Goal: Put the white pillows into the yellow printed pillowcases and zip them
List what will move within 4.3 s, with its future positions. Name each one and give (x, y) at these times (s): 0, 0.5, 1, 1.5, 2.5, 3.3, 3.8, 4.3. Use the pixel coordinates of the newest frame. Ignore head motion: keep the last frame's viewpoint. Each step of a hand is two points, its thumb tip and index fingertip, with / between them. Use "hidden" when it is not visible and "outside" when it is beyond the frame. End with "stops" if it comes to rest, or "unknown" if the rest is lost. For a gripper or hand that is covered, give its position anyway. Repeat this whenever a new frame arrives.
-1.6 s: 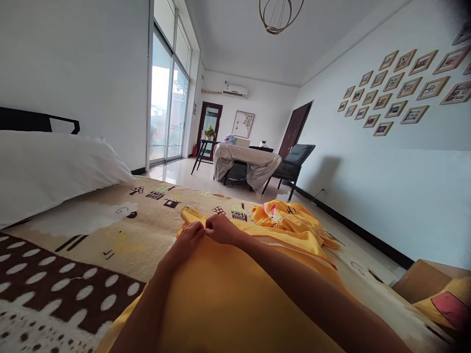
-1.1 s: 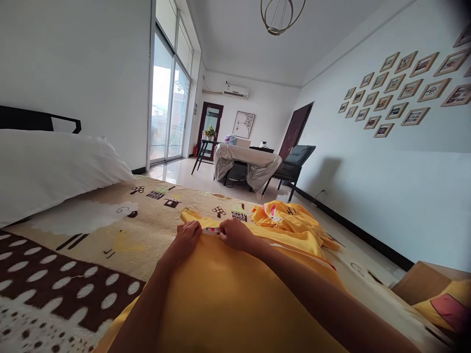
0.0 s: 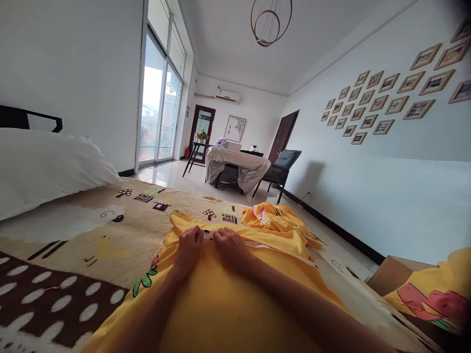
pillow in yellow printed pillowcase: (221, 294) (222, 292) (230, 295) (243, 295) (273, 305) (273, 310) stops
left hand: (201, 230)/(201, 240) (198, 224)/(196, 234) (193, 220)/(193, 228) (197, 224)/(192, 230) (290, 256)/(290, 254) (302, 264)/(294, 265) (304, 262)/(296, 265) (283, 255)/(277, 259)
right hand: (217, 242)/(214, 242) (238, 237)/(237, 243) (267, 244)/(264, 249) (294, 255)/(289, 257) (304, 262)/(301, 265) (306, 268)/(311, 276) (331, 267)/(334, 273) (325, 261)/(317, 262)

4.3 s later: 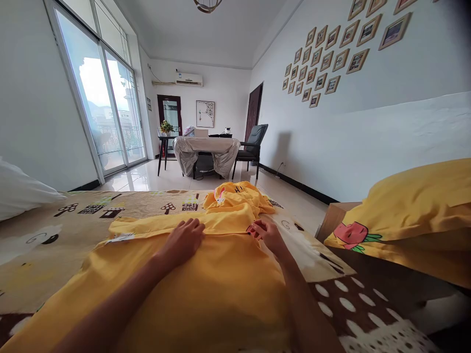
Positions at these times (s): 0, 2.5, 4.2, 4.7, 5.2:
pillow in yellow printed pillowcase: (195, 286) (173, 295) (180, 280) (179, 278) (172, 263)
left hand: (203, 233)/(201, 238) (161, 218)/(169, 216) unknown
right hand: (253, 226)/(250, 228) (208, 215)/(210, 208) (252, 222)/(253, 227) (250, 220)/(251, 225) (207, 228)/(207, 216)

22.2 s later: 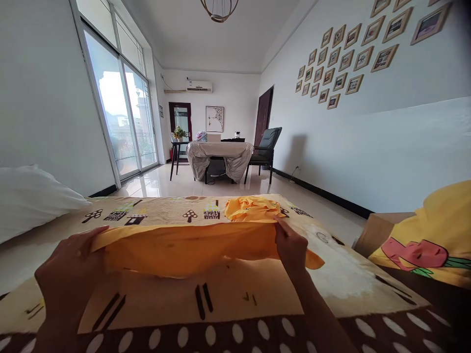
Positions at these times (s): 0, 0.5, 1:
empty yellow printed pillowcase: (199, 248) (227, 273) (191, 277)

